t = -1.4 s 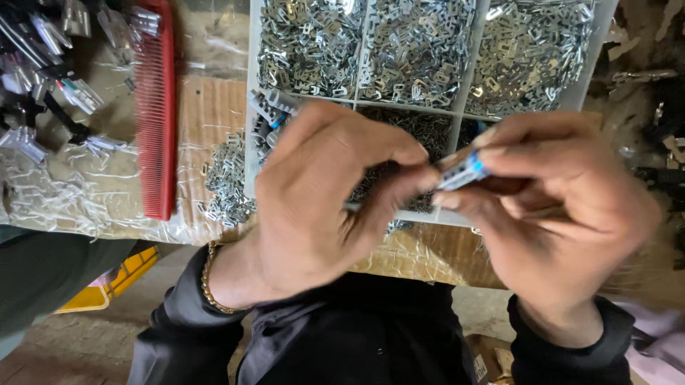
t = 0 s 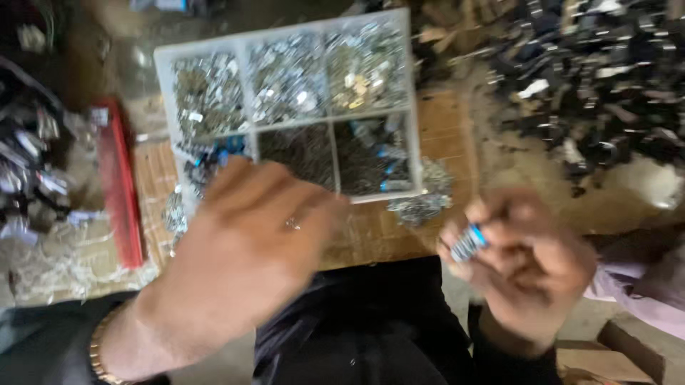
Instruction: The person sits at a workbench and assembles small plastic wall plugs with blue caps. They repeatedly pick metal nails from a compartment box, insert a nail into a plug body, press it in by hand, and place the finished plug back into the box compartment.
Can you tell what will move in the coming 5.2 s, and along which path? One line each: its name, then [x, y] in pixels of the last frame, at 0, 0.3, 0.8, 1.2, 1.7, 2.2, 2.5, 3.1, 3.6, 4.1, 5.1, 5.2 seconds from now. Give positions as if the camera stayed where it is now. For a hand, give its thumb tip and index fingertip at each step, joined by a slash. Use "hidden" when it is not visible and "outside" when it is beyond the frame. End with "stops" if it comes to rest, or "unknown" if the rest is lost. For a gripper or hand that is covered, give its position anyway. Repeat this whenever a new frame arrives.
grey slotted plug with blue cap: [468, 243] [442, 310] [448, 278] [519, 219] [495, 236] [361, 311] [361, 290] [368, 321] [427, 302] [399, 299] [382, 288] [377, 289]
pair of black-headed keys on a ring: hidden hidden [305, 299] [463, 228] [441, 222] stops
left hand: [339, 216]/[338, 207] [561, 91]/[571, 78] [323, 301]/[328, 281] [430, 246]/[436, 230] [314, 275]/[321, 267] [311, 278]/[310, 246] [288, 298]/[281, 288] [354, 319]/[350, 296] [374, 255]/[373, 221] [334, 287]/[338, 274] [368, 304]/[369, 283] [365, 303]/[369, 283]
right hand: [441, 253]/[470, 218] [438, 327]/[456, 306] [444, 297]/[462, 275] [507, 239]/[546, 213] [491, 231]/[505, 192] [367, 329]/[370, 295] [362, 309]/[366, 269] [378, 323]/[371, 297] [429, 318]/[435, 285] [397, 315]/[404, 281] [383, 312]/[387, 279] [379, 313]/[382, 281]

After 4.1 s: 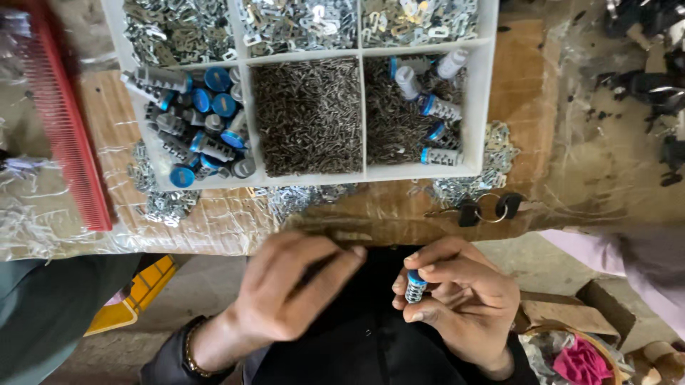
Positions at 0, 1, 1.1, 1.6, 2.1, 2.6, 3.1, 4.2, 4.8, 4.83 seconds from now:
grey slotted plug with blue cap: [415, 287] [397, 271] [391, 273] [375, 305] [432, 295] [404, 284] [349, 286] [341, 272] [362, 271] [362, 271]
left hand: [340, 265]/[347, 255] [383, 298]/[389, 280] [379, 296]/[389, 280] [363, 317]/[366, 297] [372, 256]/[385, 234] [353, 260]/[366, 235] [246, 247]/[222, 213] [273, 285]/[260, 279] [329, 293]/[326, 288] [327, 292]/[324, 285]
right hand: [411, 302]/[425, 269] [396, 299]/[403, 262] [391, 300]/[397, 264] [382, 327]/[383, 295] [432, 317]/[440, 279] [408, 301]/[415, 264] [352, 310]/[355, 268] [341, 290]/[343, 249] [363, 298]/[367, 256] [364, 297]/[367, 256]

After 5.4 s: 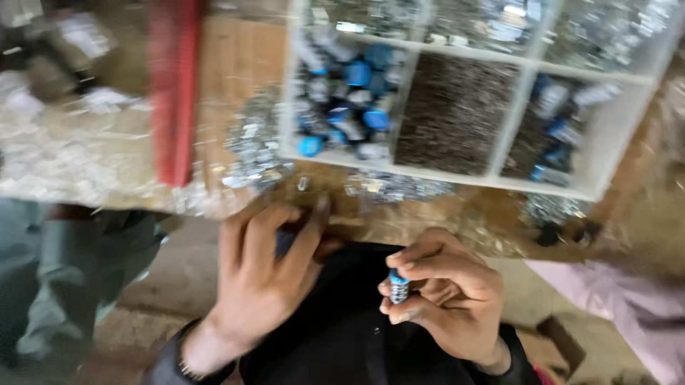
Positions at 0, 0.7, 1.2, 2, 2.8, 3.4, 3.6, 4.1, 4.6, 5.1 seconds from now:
grey slotted plug with blue cap: [398, 287] [443, 300] [463, 291] [407, 288] [424, 286] [456, 316] [601, 299] [398, 297] hidden hidden
grey slotted plug with blue cap: [565, 132] [565, 132] [565, 132] [565, 132] [565, 132] [565, 132] [565, 132] [565, 132] [565, 132] [580, 140]
pair of black-headed keys on a ring: [565, 233] [565, 233] [565, 233] [565, 233] [565, 233] [565, 233] [583, 237] [359, 317] hidden hidden
left hand: [317, 240]/[317, 207] [443, 314]/[466, 304] [410, 261]/[422, 258] [396, 299]/[403, 294] [373, 272]/[372, 266] [454, 332]/[470, 286] [531, 272]/[567, 243] [399, 324]/[414, 308] [427, 135]/[443, 120] [439, 125]/[455, 97]
right hand: [400, 302]/[404, 265] [448, 315]/[455, 291] [458, 307]/[475, 275] [408, 306]/[417, 273] [421, 303]/[430, 267] [484, 344]/[475, 310] [593, 312]/[606, 291] [422, 295]/[423, 279] [575, 155]/[584, 124] [591, 155]/[592, 114]

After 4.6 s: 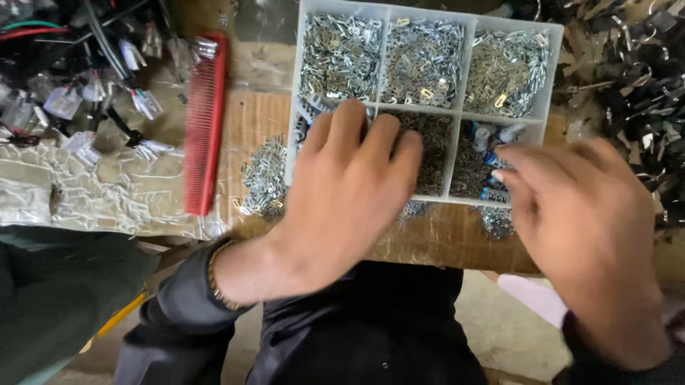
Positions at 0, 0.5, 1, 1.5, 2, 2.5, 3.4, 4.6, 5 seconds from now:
grey slotted plug with blue cap: [498, 161] [507, 165] [467, 141] [455, 156] [448, 156] [447, 155] [461, 142] [465, 138] [453, 156]
left hand: [391, 164]/[400, 152] [402, 159]/[410, 138] [435, 154]/[429, 134] [445, 157]/[442, 140] [435, 162]/[432, 148] [430, 161]/[430, 146] [432, 154]/[424, 133] [422, 151]/[427, 132] [428, 165]/[421, 150]
right hand: [507, 177]/[508, 154] [517, 176]/[510, 146] [479, 153]/[481, 128] [455, 170]/[469, 138] [455, 168]/[463, 142] [451, 164]/[459, 134] [459, 155]/[471, 121] [460, 155]/[486, 116] [452, 167]/[473, 146]

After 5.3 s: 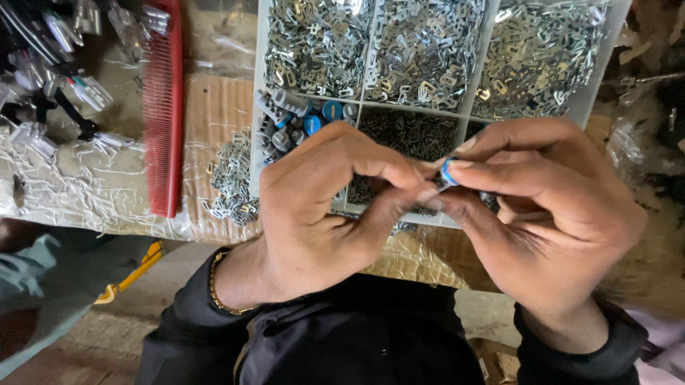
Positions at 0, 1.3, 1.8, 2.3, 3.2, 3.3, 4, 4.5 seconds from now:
grey slotted plug with blue cap: [444, 175] [443, 199] [396, 274] [518, 334] [504, 316] [539, 318] [592, 250] [429, 337]
pair of black-headed keys on a ring: hidden hidden hidden hidden [312, 373] [365, 367] [531, 271] [531, 271]
left hand: [424, 180]/[409, 173] [429, 215]/[387, 191] [419, 290]/[399, 243] [602, 168]/[633, 147] [358, 337]/[369, 327] [394, 348]/[401, 340] [391, 283]/[407, 277] [373, 284]/[380, 254]
right hand: [450, 181]/[470, 160] [444, 202]/[475, 189] [415, 270]/[431, 264] [503, 347]/[548, 327] [495, 331]/[529, 309] [532, 341]/[570, 319] [580, 273]/[633, 261] [428, 357]/[449, 327]

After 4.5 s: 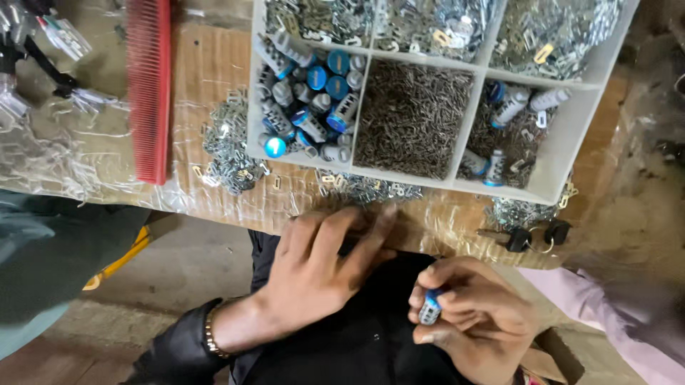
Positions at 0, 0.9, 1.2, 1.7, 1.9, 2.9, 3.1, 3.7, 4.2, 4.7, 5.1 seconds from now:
grey slotted plug with blue cap: [430, 307] [355, 280] [388, 280] [391, 277] [377, 286] [368, 311] [363, 288] [367, 287] [430, 287] [462, 311] [415, 282]
left hand: [374, 255]/[382, 222] [324, 269]/[307, 242] [291, 240]/[287, 231] [371, 309]/[379, 292] [357, 283]/[353, 260] [354, 307]/[356, 286] [307, 237]/[284, 196] [291, 262]/[291, 258] [420, 308]/[434, 302] [437, 263]/[448, 238] [396, 303]/[402, 292]
right hand: [429, 327]/[451, 295] [354, 303]/[358, 268] [385, 297]/[395, 261] [389, 295]/[399, 267] [374, 309]/[383, 276] [372, 319]/[373, 292] [359, 301]/[366, 270] [373, 302]/[377, 266] [425, 307]/[435, 275] [450, 324]/[472, 297] [411, 298]/[421, 268]

